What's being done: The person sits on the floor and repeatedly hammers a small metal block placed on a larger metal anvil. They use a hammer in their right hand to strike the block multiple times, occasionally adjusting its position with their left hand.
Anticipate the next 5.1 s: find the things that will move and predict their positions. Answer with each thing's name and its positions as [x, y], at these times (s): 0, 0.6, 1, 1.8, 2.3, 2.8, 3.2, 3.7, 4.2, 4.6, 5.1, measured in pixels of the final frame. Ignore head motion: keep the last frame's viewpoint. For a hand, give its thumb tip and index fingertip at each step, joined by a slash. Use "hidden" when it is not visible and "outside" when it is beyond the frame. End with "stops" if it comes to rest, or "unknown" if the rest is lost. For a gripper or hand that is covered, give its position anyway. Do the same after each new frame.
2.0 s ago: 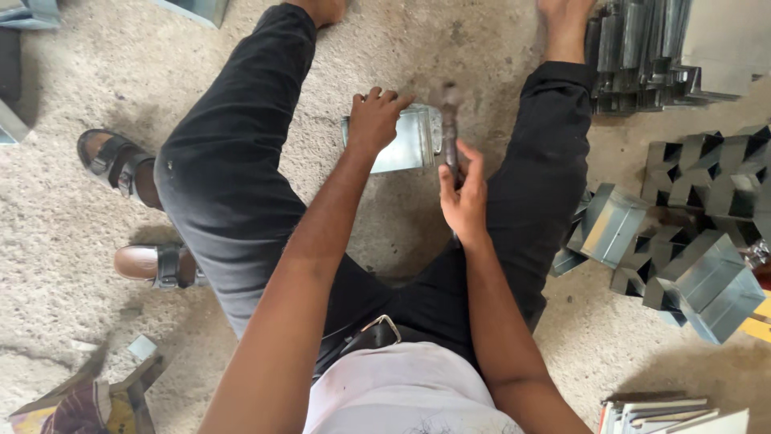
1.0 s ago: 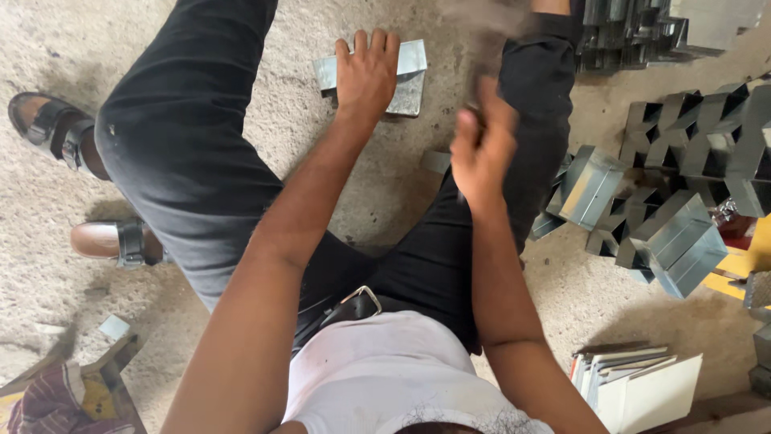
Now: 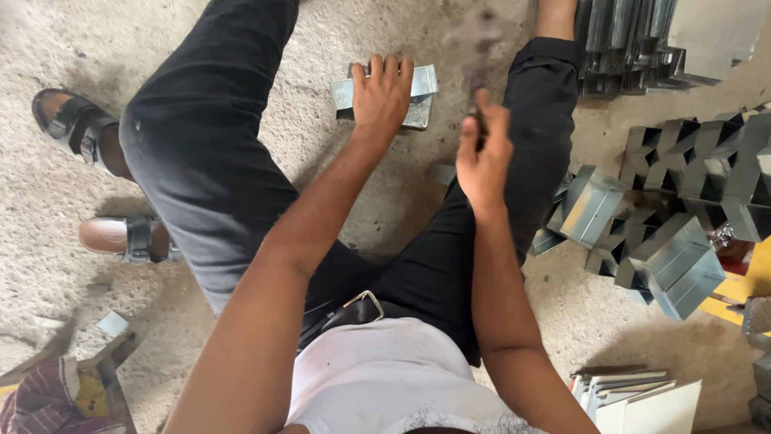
metal-handled hammer: [477, 84] [465, 135] [468, 101] [457, 124] [481, 129] [454, 96] [439, 123] [497, 113] [436, 138] [456, 120] [435, 136]
shallow sheet-metal tray: [385, 89] [432, 69] [441, 66] [435, 73] [439, 77] [429, 72] [431, 76] [401, 96] [396, 71] [391, 59] [383, 57]
left hand: [398, 77]/[400, 68] [395, 85]/[397, 67] [408, 90]/[404, 71] [410, 88]/[403, 69] [408, 94]/[404, 75] [400, 96]/[396, 77] [399, 97]/[395, 81] [372, 80]/[382, 56] [365, 67]/[358, 17] [362, 72]/[352, 29] [362, 72]/[344, 32]
right hand: [466, 116]/[481, 97] [447, 189]/[486, 139] [449, 154]/[475, 112] [448, 181]/[474, 135] [467, 183]/[498, 138] [447, 157]/[469, 113] [437, 167]/[452, 131] [482, 156]/[509, 120] [427, 155]/[441, 130] [442, 153]/[465, 125] [428, 165]/[444, 136]

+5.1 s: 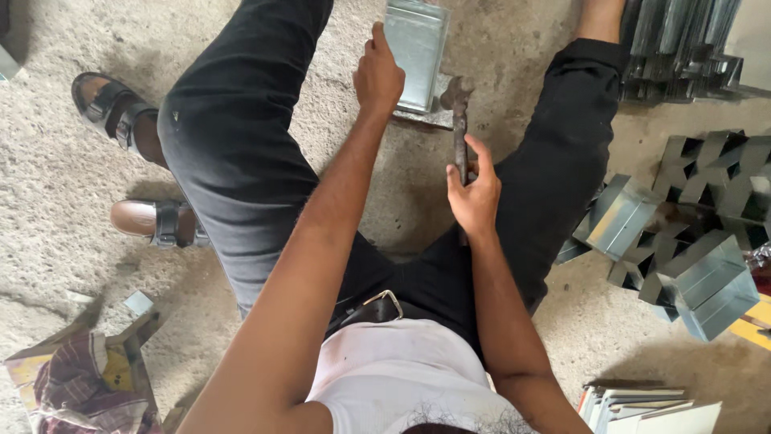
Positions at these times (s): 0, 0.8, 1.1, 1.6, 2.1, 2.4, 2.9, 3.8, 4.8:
metal-handled hammer: [460, 139] [474, 150] [476, 150] [485, 137] [471, 127] [458, 137] [477, 149] [642, 266] [503, 162]
shallow sheet-metal tray: [412, 55] [408, 73] [382, 79] [399, 107] [412, 108] [410, 105] [404, 105] [453, 76] [407, 63]
left hand: [389, 70]/[374, 30] [383, 91]/[389, 87] [405, 112]/[411, 104] [375, 83]/[376, 63] [388, 79]/[385, 65] [388, 78]/[386, 63] [440, 108]/[425, 80] [410, 74]/[417, 86] [434, 86]/[430, 87]
right hand: [451, 167]/[469, 140] [462, 164]/[482, 140] [462, 163]/[484, 139] [467, 162]/[499, 134] [459, 151]/[482, 125] [447, 154]/[465, 126] [466, 160]/[482, 140] [535, 266]/[602, 248] [483, 186]/[509, 159]

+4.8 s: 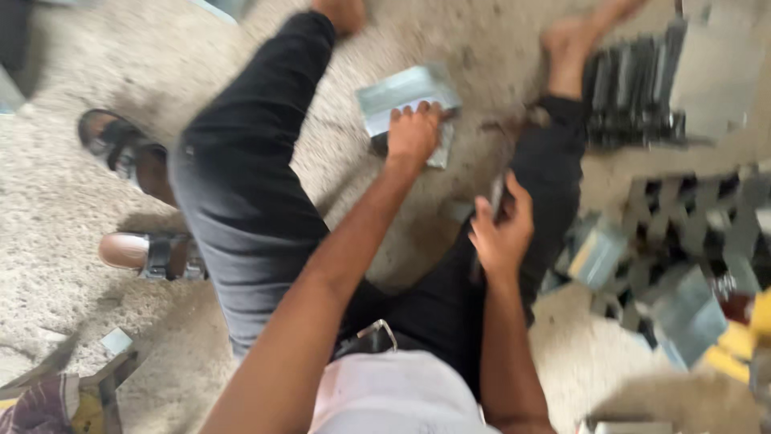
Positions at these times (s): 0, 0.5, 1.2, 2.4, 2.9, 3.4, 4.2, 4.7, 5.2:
metal-handled hammer: [498, 187] [490, 163] [470, 165] [469, 184] [469, 184] [469, 184] [475, 162] [469, 144] [464, 157]
shallow sheet-metal tray: [407, 101] [411, 136] [406, 129] hidden hidden hidden hidden hidden hidden
shallow sheet-metal tray: [598, 253] [598, 253] [598, 253] [598, 253] [607, 199] [364, 46] [398, 137] stops
left hand: [432, 121]/[428, 122] [402, 113]/[379, 83] [389, 116]/[376, 96] [265, 31]/[265, 11] [398, 68]/[397, 58] [363, 67]/[334, 37] [398, 113]/[417, 103] stops
right hand: [481, 208]/[503, 185] [476, 178]/[498, 155] [462, 175]/[476, 157] [609, 217]/[619, 212] [611, 208]/[618, 203] [483, 151]/[514, 120] [460, 171]/[485, 136] [455, 172]/[479, 138] [455, 168]/[474, 139]

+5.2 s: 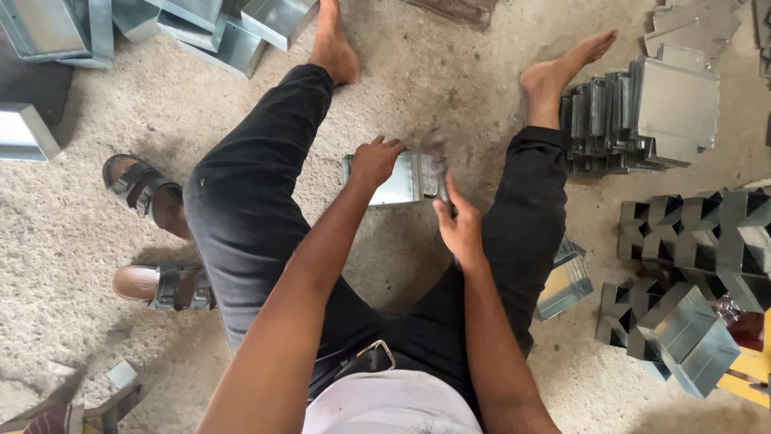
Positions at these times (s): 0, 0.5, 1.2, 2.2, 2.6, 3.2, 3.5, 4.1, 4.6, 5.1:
metal-handled hammer: [443, 190] [470, 178] [485, 157] [564, 199] [434, 180] [445, 177] [465, 192] [468, 195] [449, 206] [540, 231]
shallow sheet-metal tray: [385, 178] [390, 155] [391, 158] [435, 143] [437, 148] [435, 147] [407, 168] [396, 136] [390, 158] [430, 150]
left hand: [388, 155]/[402, 147] [407, 156]/[407, 143] [405, 154]/[406, 147] [405, 160]/[406, 139] [407, 158]/[407, 140] [402, 160]/[403, 139] [387, 159]/[391, 128] [406, 173]/[410, 158] [411, 139]/[406, 147] [391, 142]/[399, 154]
right hand: [436, 201]/[451, 173] [458, 194]/[476, 168] [468, 193]/[491, 163] [525, 252]/[594, 220] [436, 191]/[441, 161] [446, 186]/[450, 161] [458, 201]/[470, 181] [457, 200]/[479, 179] [440, 212]/[461, 189] [497, 251]/[503, 229]

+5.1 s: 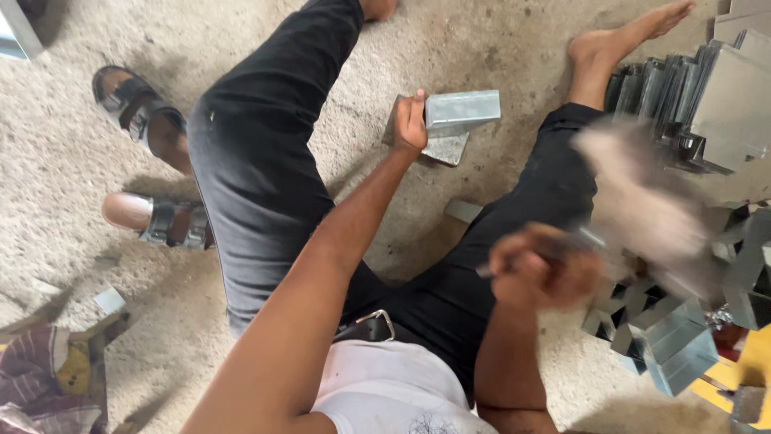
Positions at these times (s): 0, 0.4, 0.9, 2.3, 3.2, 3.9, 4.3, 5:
metal-handled hammer: [590, 235] [542, 186] [505, 177] [465, 158] [477, 177] [508, 148] [476, 173] [573, 158]
shallow sheet-metal tray: [461, 111] [468, 111] [431, 96] [405, 120] [406, 130] [399, 141] [405, 141] [416, 114]
left hand: [420, 95]/[425, 110] [423, 98]/[427, 115] [443, 97]/[441, 92] [408, 93]/[410, 76] [431, 137]/[432, 136] [414, 122]/[437, 112] [417, 120]/[438, 110] [439, 112]/[442, 106]
right hand: [535, 247]/[549, 225] [513, 236]/[544, 203] [491, 203]/[511, 179] [458, 178]/[477, 151] [464, 185]/[479, 166] [479, 185]/[522, 158] [463, 193]/[486, 162] [523, 181]/[572, 167]

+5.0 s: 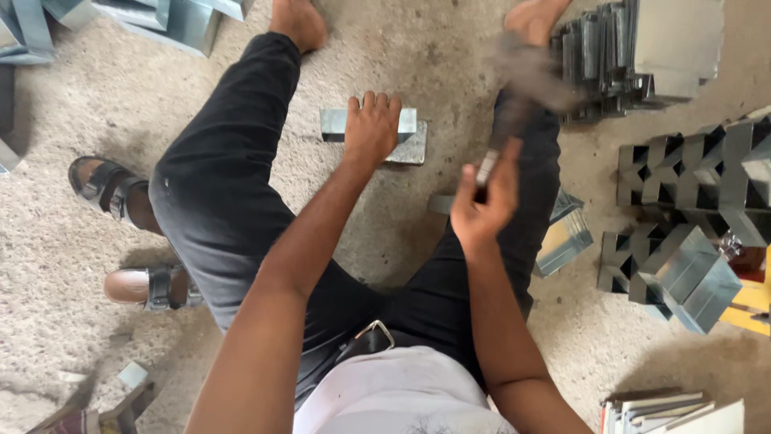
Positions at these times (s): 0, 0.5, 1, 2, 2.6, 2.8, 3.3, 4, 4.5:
metal-handled hammer: [506, 133] [455, 170] [546, 145] [454, 143] [439, 140] [424, 151] [458, 171] [453, 165] [535, 180]
shallow sheet-metal tray: [369, 124] [375, 118] [432, 106] [433, 115] [428, 121] [429, 117] [393, 139] [378, 132] [388, 132]
left hand: [390, 117]/[391, 110] [382, 116]/[385, 97] [400, 125]/[395, 99] [405, 133]/[399, 112] [403, 135]/[397, 117] [398, 135]/[394, 115] [375, 129]/[367, 103] [398, 157]/[405, 142] [410, 109]/[402, 121]
right hand: [467, 165]/[506, 141] [444, 187]/[460, 158] [488, 197]/[550, 159] [451, 203]/[475, 162] [440, 197]/[452, 165] [430, 187]/[438, 157] [443, 186]/[462, 163] [441, 184]/[458, 159] [497, 230]/[553, 203]

